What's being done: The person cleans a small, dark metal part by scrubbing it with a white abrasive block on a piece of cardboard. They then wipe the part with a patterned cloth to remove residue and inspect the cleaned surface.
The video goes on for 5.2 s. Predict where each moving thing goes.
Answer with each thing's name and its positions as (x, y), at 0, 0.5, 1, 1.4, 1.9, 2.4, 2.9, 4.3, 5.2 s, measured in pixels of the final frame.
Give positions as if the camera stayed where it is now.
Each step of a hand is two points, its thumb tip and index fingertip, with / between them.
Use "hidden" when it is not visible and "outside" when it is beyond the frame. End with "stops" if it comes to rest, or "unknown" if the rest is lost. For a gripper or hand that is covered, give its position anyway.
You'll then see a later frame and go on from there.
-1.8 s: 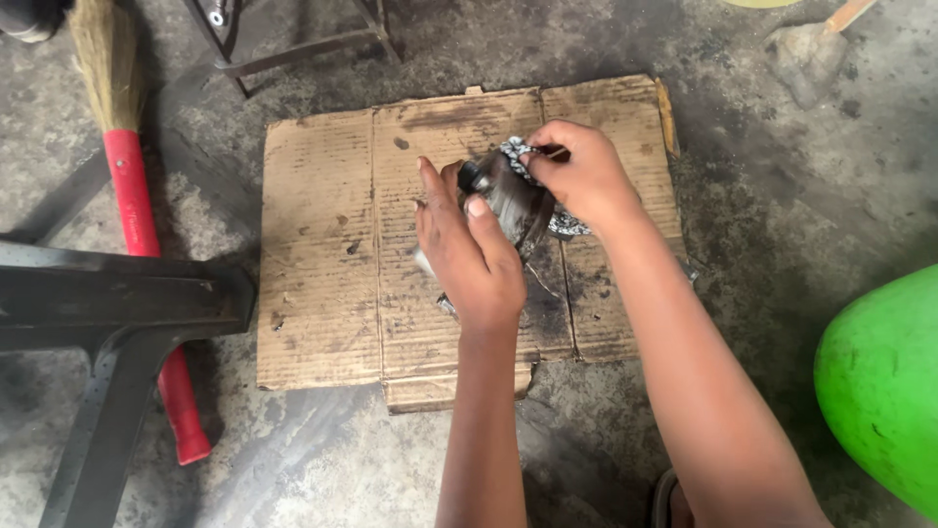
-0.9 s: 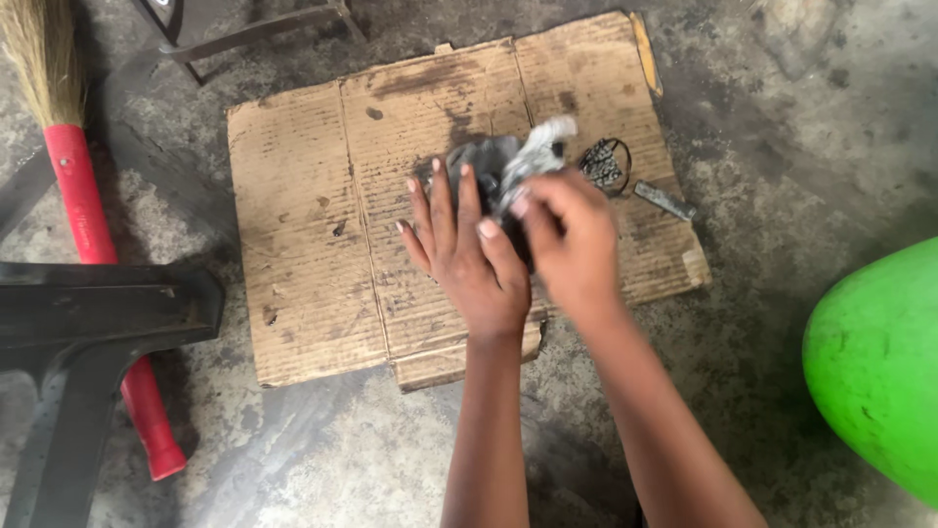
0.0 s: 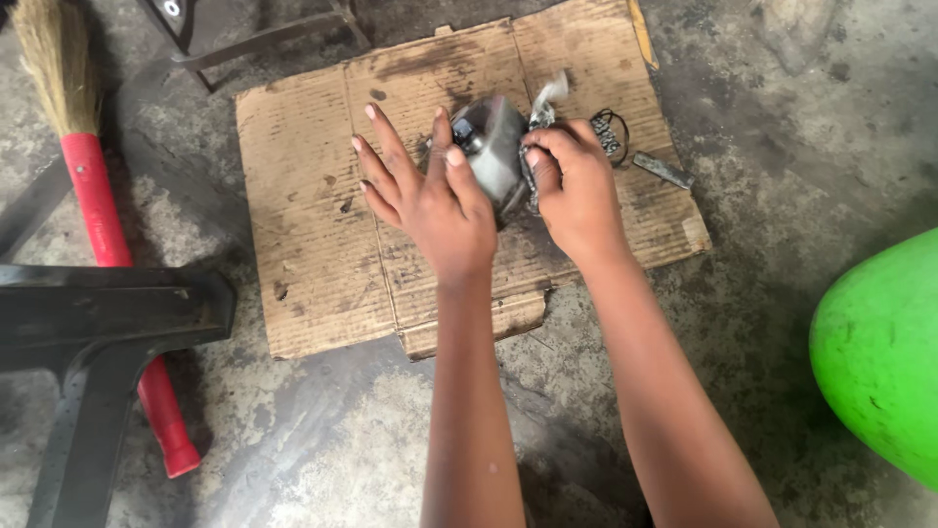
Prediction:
round grey metal housing: (487, 154) (456, 145) (454, 140) (446, 136) (459, 136) (428, 149) (425, 162) (416, 180) (406, 196)
black-and-white patterned cloth: (542, 129) (486, 146) (479, 150) (486, 143) (503, 170) (479, 155) (452, 101) (581, 210) (586, 207)
left hand: (446, 154)/(445, 116) (400, 135)/(418, 106) (392, 131)/(412, 106) (379, 122)/(399, 100) (390, 125)/(408, 125) (379, 131)/(381, 107) (367, 159)/(306, 117) (365, 200)/(312, 164) (560, 229)/(553, 225)
right hand: (534, 153)/(529, 141) (484, 164)/(491, 149) (476, 186)/(483, 170) (480, 173)/(487, 153) (512, 103)/(517, 93) (478, 109)/(480, 98) (468, 136)/(462, 132) (607, 190)/(582, 184) (595, 177)/(600, 119)

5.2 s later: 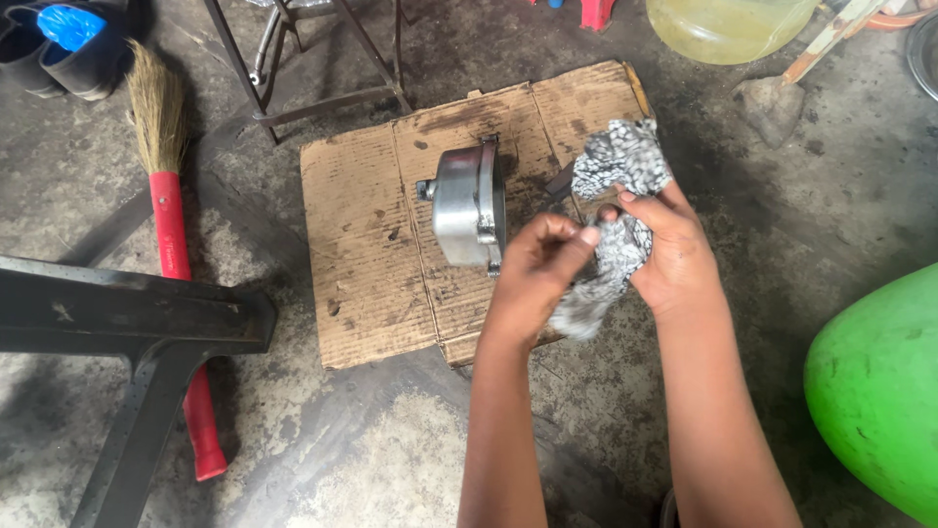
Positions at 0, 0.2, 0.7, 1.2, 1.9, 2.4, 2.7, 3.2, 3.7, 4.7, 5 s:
round grey metal housing: (466, 205) (466, 205) (466, 205) (466, 205) (478, 202) (552, 201) (518, 203) (485, 197) (489, 188) (463, 189) (474, 182)
black-and-white patterned cloth: (616, 220) (609, 197) (588, 280) (569, 261) (493, 143) (608, 198) (585, 208) (543, 190) (552, 189) (484, 198) (465, 256)
left hand: (594, 235)/(587, 233) (611, 251)/(598, 226) (554, 240)/(561, 236) (539, 228)/(542, 213) (439, 172)/(435, 163) (534, 162)/(523, 163) (524, 159)/(511, 160) (484, 151)/(478, 151) (481, 140)/(481, 142) (459, 138)/(456, 142) (456, 137)/(455, 140)
right hand: (624, 195)/(628, 152) (621, 194)/(628, 156) (598, 243)/(591, 216) (580, 243)/(569, 240) (484, 141)/(488, 128) (574, 159)/(574, 144) (570, 199)/(558, 191) (546, 189)/(528, 181) (548, 175)/(526, 169) (497, 211)/(476, 191) (479, 251)/(456, 240)

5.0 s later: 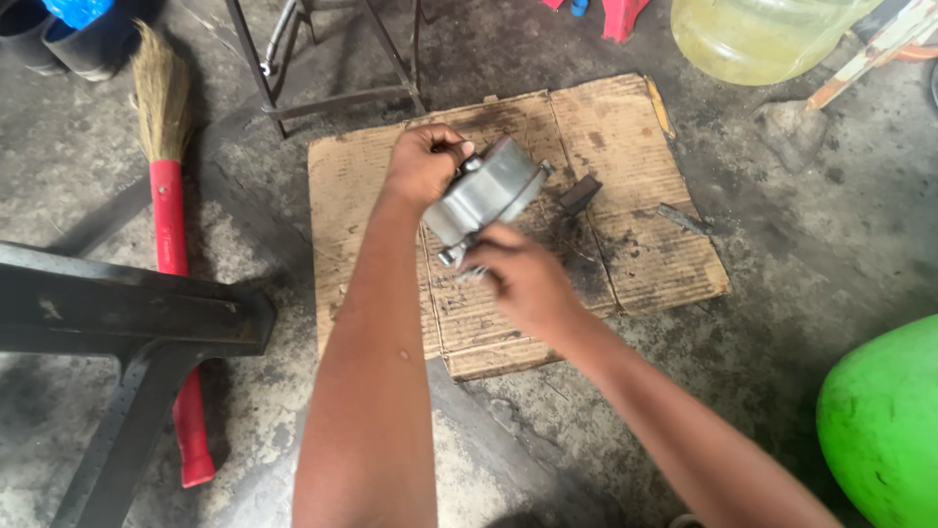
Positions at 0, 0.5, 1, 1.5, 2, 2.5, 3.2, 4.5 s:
round grey metal housing: (487, 195) (483, 194) (478, 201) (474, 197) (473, 198) (496, 194) (520, 197) (443, 195)
black-and-white patterned cloth: (475, 271) (516, 279) (558, 287) (524, 314) (501, 328) stops
small flat metal scraper blade: (683, 219) (683, 219) (683, 219) (683, 219) (683, 219) (673, 218) (677, 229) (575, 237)
left hand: (471, 149)/(470, 152) (467, 150)/(463, 153) (464, 151)/(458, 154) (445, 154)/(438, 163) (442, 158)/(435, 160) (464, 155)/(452, 157) (503, 156)/(489, 159) (397, 176)/(396, 181)
right hand: (492, 269)/(469, 257) (490, 256)/(482, 249) (468, 248)/(475, 240) (523, 261)/(512, 267) (548, 280)/(522, 273) (669, 242)/(684, 219) (666, 247)/(682, 253) (577, 255)/(574, 250)

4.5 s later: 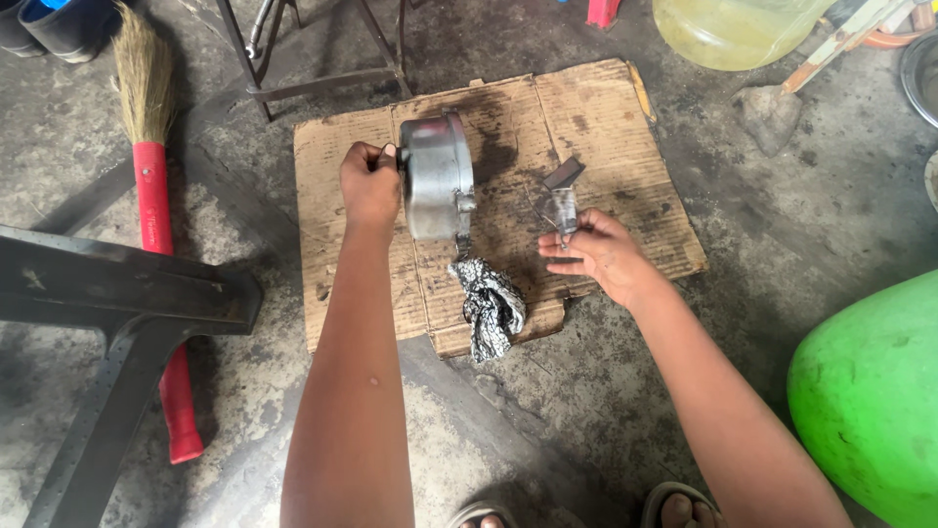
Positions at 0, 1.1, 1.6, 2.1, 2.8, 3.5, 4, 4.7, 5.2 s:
round grey metal housing: (437, 176) (469, 173) (464, 168) (454, 177) (479, 175) stops
small flat metal scraper blade: (564, 213) hidden (636, 170) (621, 211) (610, 222) (545, 190) (526, 191) (535, 193) (579, 200)
left hand: (392, 157)/(390, 162) (433, 137)/(427, 151) (419, 138)/(410, 151) (410, 145)/(404, 161) (445, 133)/(435, 148) (453, 140)/(441, 152) (456, 140)/(443, 153) stops
right hand: (568, 235)/(565, 230) (620, 179)/(649, 199) (635, 181)/(625, 181) (590, 229)/(606, 219) (608, 246)/(622, 216) (558, 196)/(562, 189) (546, 193)/(537, 188) (547, 196)/(548, 194) (592, 219)/(581, 209)

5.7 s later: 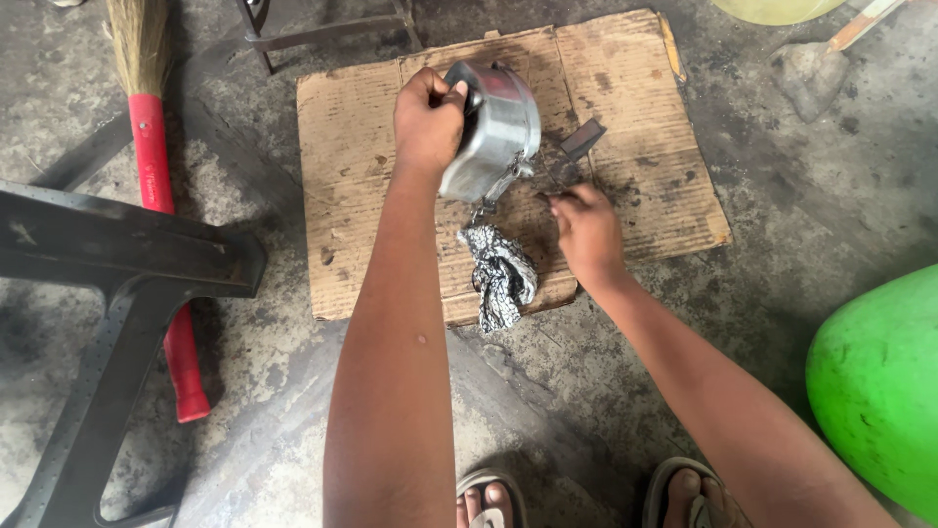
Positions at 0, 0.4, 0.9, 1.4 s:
round grey metal housing: (491, 132) (472, 137) stops
small flat metal scraper blade: (551, 199) (535, 227) (556, 224) (577, 169)
left hand: (459, 91)/(450, 104) (437, 92)/(428, 109) stops
right hand: (556, 209)/(555, 207) (547, 241)/(546, 240) (560, 223)/(560, 230) (589, 179)/(586, 176)

